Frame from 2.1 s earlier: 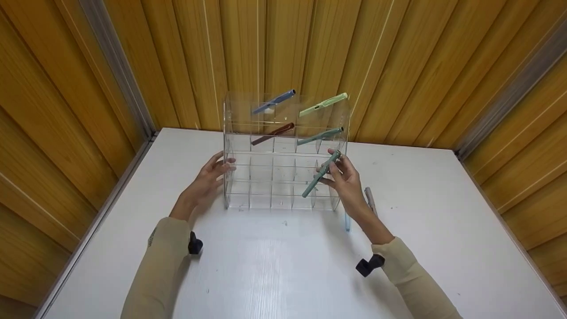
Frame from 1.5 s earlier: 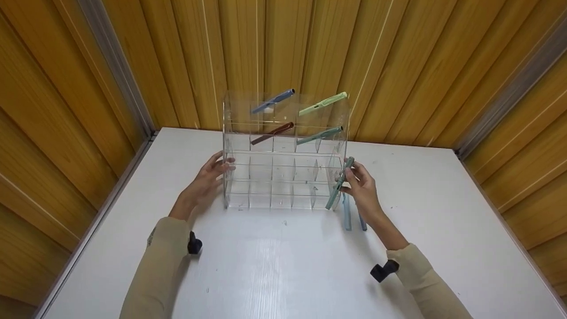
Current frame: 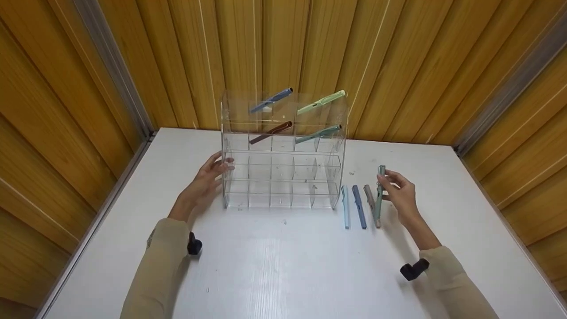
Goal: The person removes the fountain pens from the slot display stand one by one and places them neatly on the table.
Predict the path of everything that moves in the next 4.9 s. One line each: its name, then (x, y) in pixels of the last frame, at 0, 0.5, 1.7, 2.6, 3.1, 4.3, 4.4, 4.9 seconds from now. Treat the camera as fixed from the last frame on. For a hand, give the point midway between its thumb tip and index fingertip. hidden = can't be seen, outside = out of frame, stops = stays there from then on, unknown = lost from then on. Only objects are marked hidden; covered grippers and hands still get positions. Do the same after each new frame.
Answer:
dark green fountain pen: (379, 192) (388, 194) (385, 207) stops
right hand: (386, 177) (394, 180) (384, 193) (388, 191) (379, 180) (358, 155) (356, 152) (346, 138)

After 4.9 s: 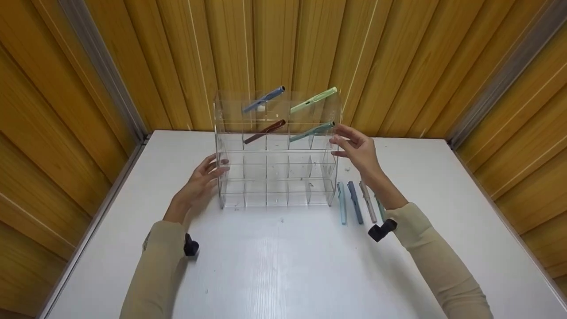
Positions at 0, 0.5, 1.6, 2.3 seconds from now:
teal green fountain pen: (313, 131) (313, 131) (314, 131) (326, 126)
right hand: (340, 135) (330, 128) (327, 129) (342, 122)

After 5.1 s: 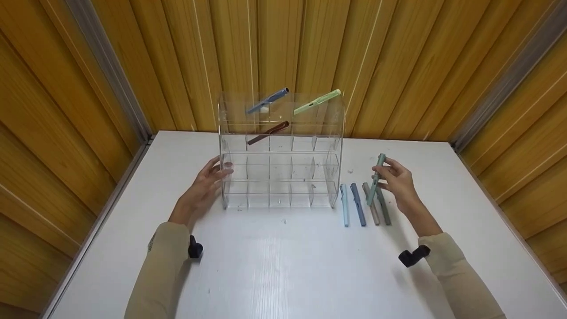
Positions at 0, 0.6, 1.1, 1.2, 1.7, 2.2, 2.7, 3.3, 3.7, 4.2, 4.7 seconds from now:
teal green fountain pen: (377, 178) (382, 191) (383, 194) (383, 194) (388, 199) (388, 202) (390, 202) (390, 202) (389, 196) stops
right hand: (383, 164) (386, 177) (391, 181) (393, 182) (396, 187) (395, 189) (394, 191) (395, 191) (398, 187) (391, 177) (377, 167)

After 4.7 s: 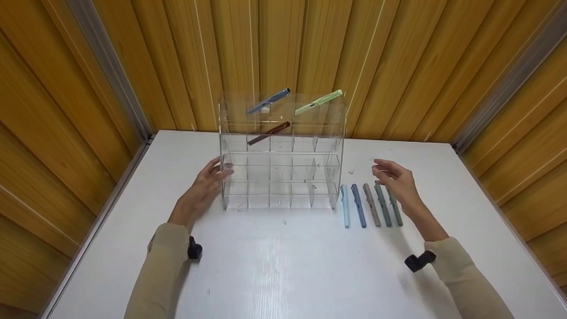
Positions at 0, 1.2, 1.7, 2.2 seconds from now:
right hand: (378, 168) (330, 144) (314, 135) (296, 127)

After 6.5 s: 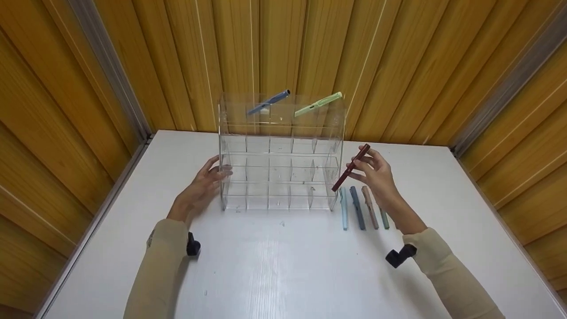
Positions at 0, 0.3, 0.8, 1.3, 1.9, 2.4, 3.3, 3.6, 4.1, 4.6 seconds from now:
dark red fountain pen: (351, 167) (360, 170) (373, 175) (386, 181) (399, 189) (404, 196) (405, 204) stops
right hand: (362, 157) (368, 159) (380, 163) (392, 169) (405, 178) (407, 185) (405, 194) stops

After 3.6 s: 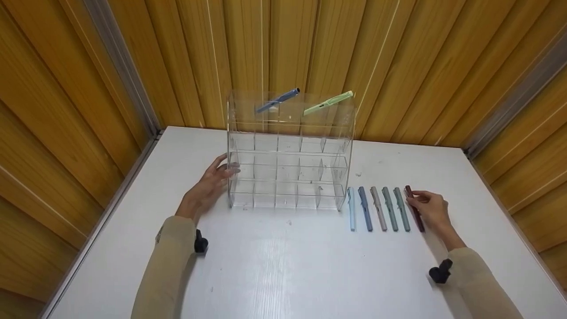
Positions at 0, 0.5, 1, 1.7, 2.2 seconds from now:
right hand: (415, 198) (417, 199) (417, 200) (412, 190) (393, 166)

